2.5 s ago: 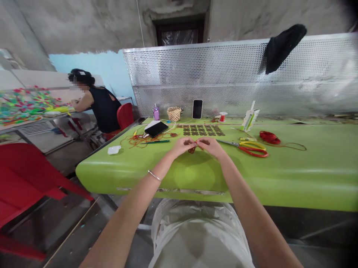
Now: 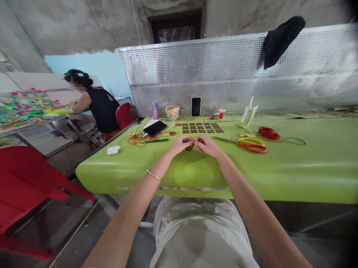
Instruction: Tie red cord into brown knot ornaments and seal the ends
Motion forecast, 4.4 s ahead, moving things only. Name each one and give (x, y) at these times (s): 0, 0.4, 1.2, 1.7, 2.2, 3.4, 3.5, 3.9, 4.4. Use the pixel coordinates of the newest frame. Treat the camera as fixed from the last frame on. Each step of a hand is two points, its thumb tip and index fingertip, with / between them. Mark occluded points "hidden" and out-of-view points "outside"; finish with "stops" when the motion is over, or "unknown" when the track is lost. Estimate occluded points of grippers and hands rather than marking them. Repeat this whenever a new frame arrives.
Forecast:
brown knot ornament with red cord: (190, 146) (191, 149) (191, 148) (190, 148) (189, 146) (182, 138) stops
left hand: (197, 141)/(194, 144) (199, 145)/(195, 147) (198, 143)/(195, 146) (198, 143)/(195, 146) (195, 140)/(192, 143) (186, 130)/(185, 134) stops
right hand: (195, 142)/(197, 143) (197, 144)/(198, 143) (201, 139)/(201, 141) (215, 126)/(214, 131) (210, 129)/(208, 132) (198, 139)/(199, 145) stops

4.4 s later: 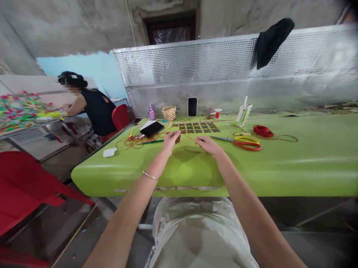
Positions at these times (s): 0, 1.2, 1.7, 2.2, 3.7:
brown knot ornament with red cord: (178, 138) (187, 143) (188, 145) stops
left hand: (182, 131)/(181, 134) (191, 140)/(191, 138) (193, 142)/(192, 141) (193, 143)/(192, 143) (192, 142)/(189, 142)
right hand: (194, 140)/(196, 145) (194, 140)/(191, 136) (194, 140)/(192, 142) stops

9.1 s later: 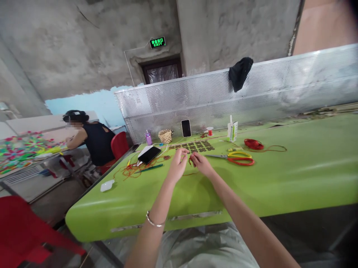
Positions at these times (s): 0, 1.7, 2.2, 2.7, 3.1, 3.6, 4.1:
brown knot ornament with red cord: (192, 159) hidden hidden hidden (185, 163) (184, 160) (188, 163)
right hand: (189, 156)/(190, 160) (167, 200)/(156, 194) (182, 167)/(178, 157) (192, 161)/(188, 153) (189, 161)/(188, 163) (194, 152)/(192, 158) (197, 150)/(196, 155)

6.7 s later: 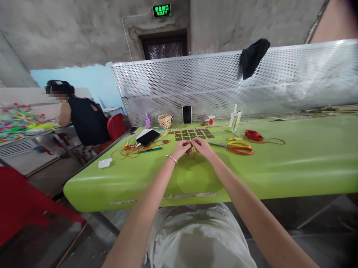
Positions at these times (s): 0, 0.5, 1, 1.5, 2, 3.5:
brown knot ornament with red cord: (189, 150) (189, 150) (188, 150) (190, 150) (187, 149) (183, 145)
left hand: (193, 143)/(192, 146) (192, 143)/(193, 144) (194, 143)/(191, 148) (194, 144)/(193, 148) (191, 141)/(191, 141) (184, 137)/(183, 136)

